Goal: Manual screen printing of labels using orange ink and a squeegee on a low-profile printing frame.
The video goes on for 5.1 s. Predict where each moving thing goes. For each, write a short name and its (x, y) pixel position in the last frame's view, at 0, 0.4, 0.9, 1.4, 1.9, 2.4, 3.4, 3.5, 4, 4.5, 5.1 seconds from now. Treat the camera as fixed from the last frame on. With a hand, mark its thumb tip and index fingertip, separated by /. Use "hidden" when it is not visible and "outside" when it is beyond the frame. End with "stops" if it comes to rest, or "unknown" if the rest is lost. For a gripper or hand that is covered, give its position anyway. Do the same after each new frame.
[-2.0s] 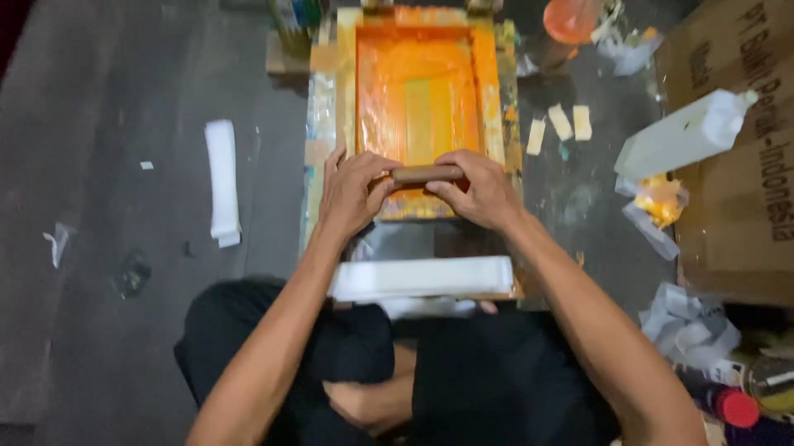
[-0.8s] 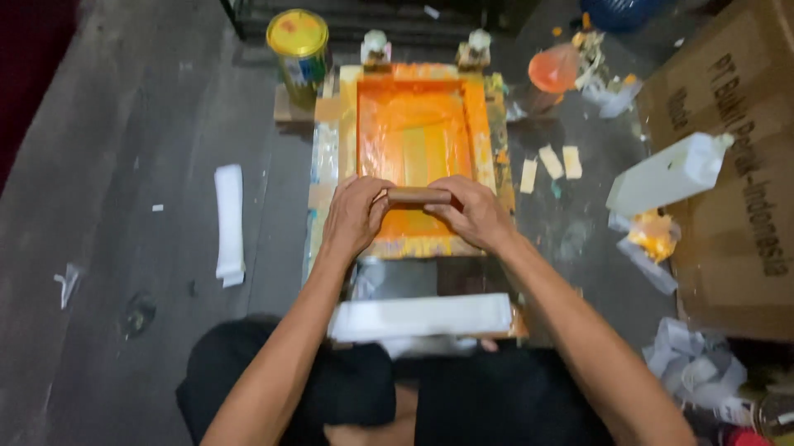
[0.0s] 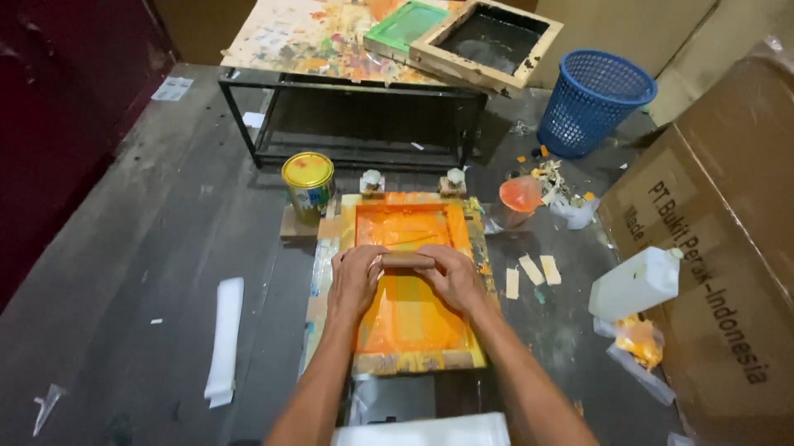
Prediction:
wooden squeegee: (407, 260) (404, 271) (402, 324) (401, 282) (404, 233) (412, 366) (405, 242) (405, 258) (426, 382) (415, 257) (412, 306)
left hand: (379, 266)/(388, 254) (377, 268)/(382, 270) (382, 316)/(385, 309) (380, 284)/(387, 273) (379, 251)/(386, 243) (382, 327)/(390, 316) (377, 257)/(387, 247) (376, 266)/(387, 258) (388, 332)/(391, 329) (379, 260)/(389, 249) (382, 293)/(390, 281)
right hand: (423, 267)/(417, 255) (420, 280)/(416, 268) (420, 315)/(421, 305) (421, 282)/(416, 275) (419, 255)/(417, 241) (425, 328)/(424, 315) (421, 259)/(415, 248) (419, 269)/(416, 259) (431, 331)/(428, 318) (427, 263)/(421, 252) (420, 300)/(423, 286)

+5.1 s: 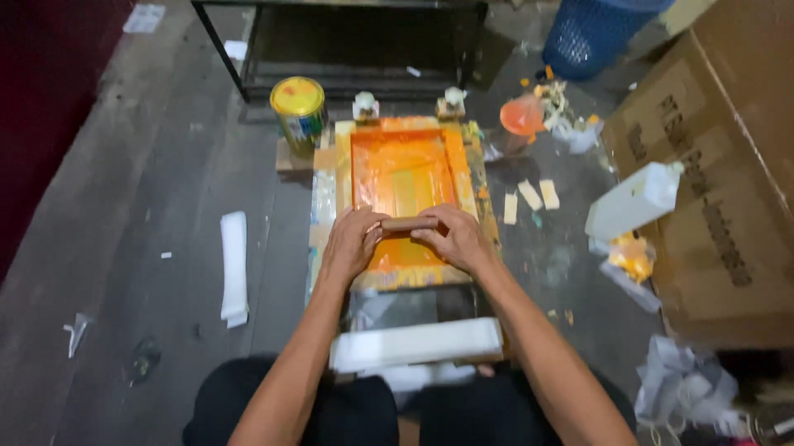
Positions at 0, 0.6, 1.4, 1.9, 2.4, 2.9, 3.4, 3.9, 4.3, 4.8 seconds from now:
wooden squeegee: (408, 224) (456, 223) (474, 227) stops
wooden printing screen with orange ink: (404, 199) (413, 205) (414, 200) (410, 203) (402, 176) (409, 156) (411, 152) (410, 162) (403, 199) (415, 193)
translucent white label strip: hidden hidden hidden hidden (404, 262) (404, 262) (412, 258) (417, 356) (424, 352) (296, 305)
left hand: (380, 230)/(388, 218) (394, 257)/(379, 235) (385, 263)/(351, 232) (372, 296)/(336, 243) (353, 234)/(285, 190) (350, 197)/(279, 156) (348, 195)/(284, 154) (358, 227)/(300, 179) (360, 297)/(324, 248) (279, 280)/(269, 264)
right hand: (417, 234)/(421, 220) (457, 240)/(469, 236) (481, 243)/(497, 266) (503, 250)/(493, 271) (442, 298)/(438, 292) (418, 286)/(425, 284) (413, 299)/(422, 289) (467, 291)/(456, 300) (494, 274)/(483, 281) (399, 240)/(388, 240)

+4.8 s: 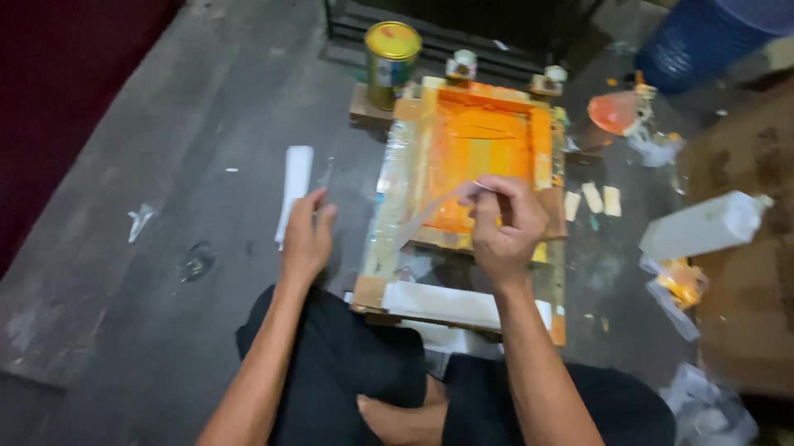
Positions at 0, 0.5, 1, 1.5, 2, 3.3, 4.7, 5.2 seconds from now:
translucent white label strip: (434, 208) (204, 148) (239, 173) (226, 174) (229, 178) hidden hidden hidden
left hand: (334, 210)/(326, 193) (243, 183)/(249, 186) (245, 196)/(241, 198) (256, 201)/(252, 206) (257, 197)/(255, 204) (405, 226)/(406, 212) (428, 256)/(431, 258) (423, 281)/(422, 268)
right hand: (488, 188)/(479, 186) (255, 217)/(228, 201) (274, 213)/(278, 208) (265, 219)/(261, 216) (269, 213)/(269, 210) (446, 271)/(442, 256) (466, 325)/(463, 329) (495, 301)/(485, 282)

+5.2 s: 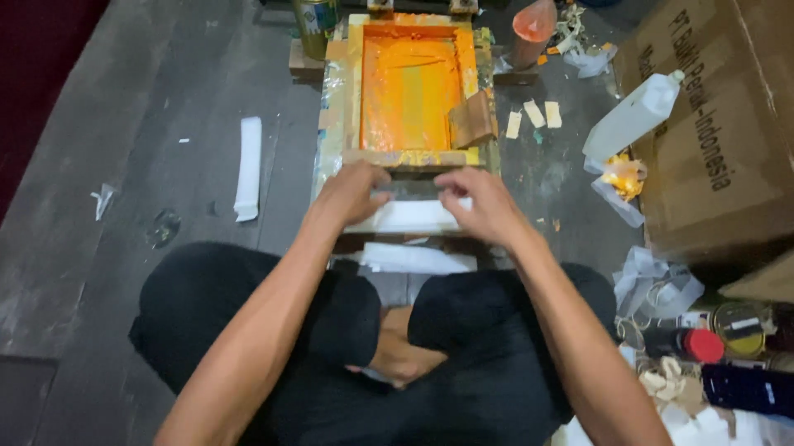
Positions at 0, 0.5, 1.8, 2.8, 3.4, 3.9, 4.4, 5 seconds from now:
wooden printing screen with orange ink: (412, 89) (412, 89) (412, 89) (412, 89) (412, 89) (412, 89) (411, 90) (415, 68)
translucent white label strip: hidden hidden hidden (406, 191) (412, 180) (413, 165) (444, 167) (439, 156)
left hand: (384, 198)/(384, 188) (393, 223)/(392, 190) (368, 212)/(369, 197) (361, 190)/(363, 195) (358, 183)/(363, 192) (363, 176)/(370, 188) (357, 154)/(342, 141) (358, 114)/(336, 89)
right hand: (447, 198)/(437, 184) (446, 218)/(444, 185) (453, 203)/(454, 186) (435, 211)/(442, 165) (450, 204)/(471, 159) (444, 215)/(465, 160) (496, 180)/(508, 152) (482, 182)/(477, 170)

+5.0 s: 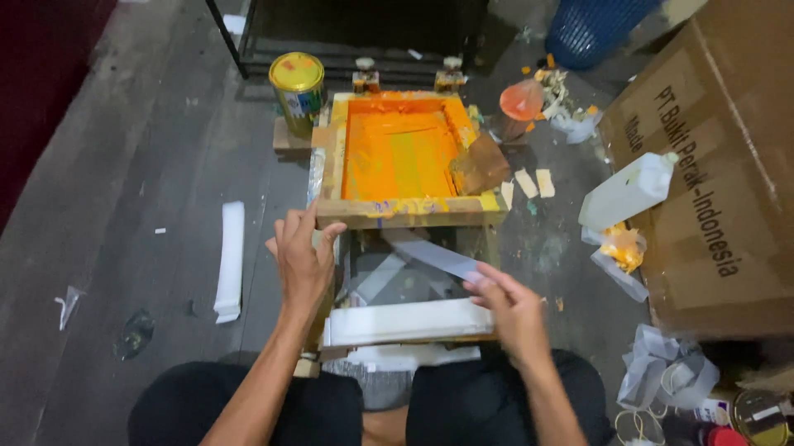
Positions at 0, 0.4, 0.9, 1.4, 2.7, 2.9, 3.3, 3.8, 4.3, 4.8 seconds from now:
wooden printing screen with orange ink: (404, 155) (408, 125) (408, 114) stops
translucent white label strip: (434, 255) (409, 236) (401, 217) (406, 210) stops
left hand: (345, 224)/(321, 197) (341, 172)/(319, 146) (336, 149)/(310, 127) (335, 152)/(311, 128) stops
right hand: (484, 284)/(477, 267) (439, 269)/(435, 256) (401, 274)/(402, 254) (401, 262)/(406, 240) (405, 264)/(405, 241) stops

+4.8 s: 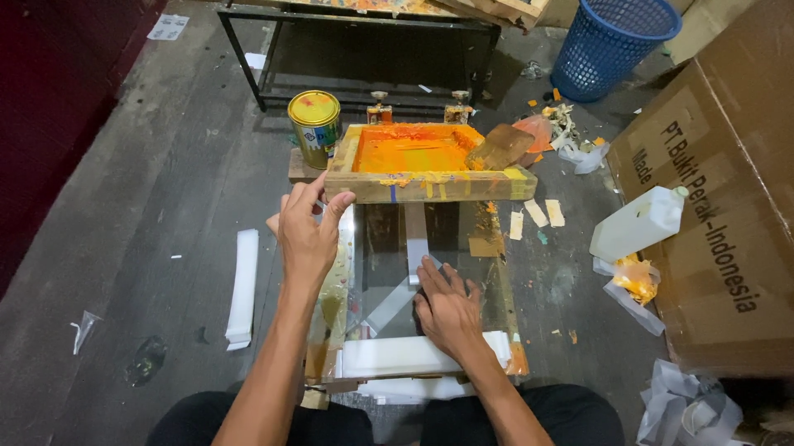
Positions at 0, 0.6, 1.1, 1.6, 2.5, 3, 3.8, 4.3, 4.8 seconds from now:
wooden squeegee: (500, 147) (500, 147) (500, 147) (469, 238) (416, 199) (421, 248) (415, 187) (416, 222) (422, 222)
wooden printing screen with orange ink: (422, 160) (417, 202) (419, 199) (415, 182) stops
left hand: (353, 192)/(330, 169) (367, 274)/(343, 245) (364, 291)/(349, 262) (386, 227)/(346, 214) (388, 212)/(394, 204) (397, 261)/(395, 255) (389, 199)/(391, 191) (387, 235)/(387, 224) (390, 231)/(393, 224)
right hand: (419, 296)/(420, 270) (438, 316)/(432, 297) (443, 307)/(439, 288) (463, 256)/(476, 261) (427, 210)/(428, 201) (433, 259)/(434, 248) (429, 201)/(432, 187) (432, 233)/(433, 218) (432, 238)/(439, 225)

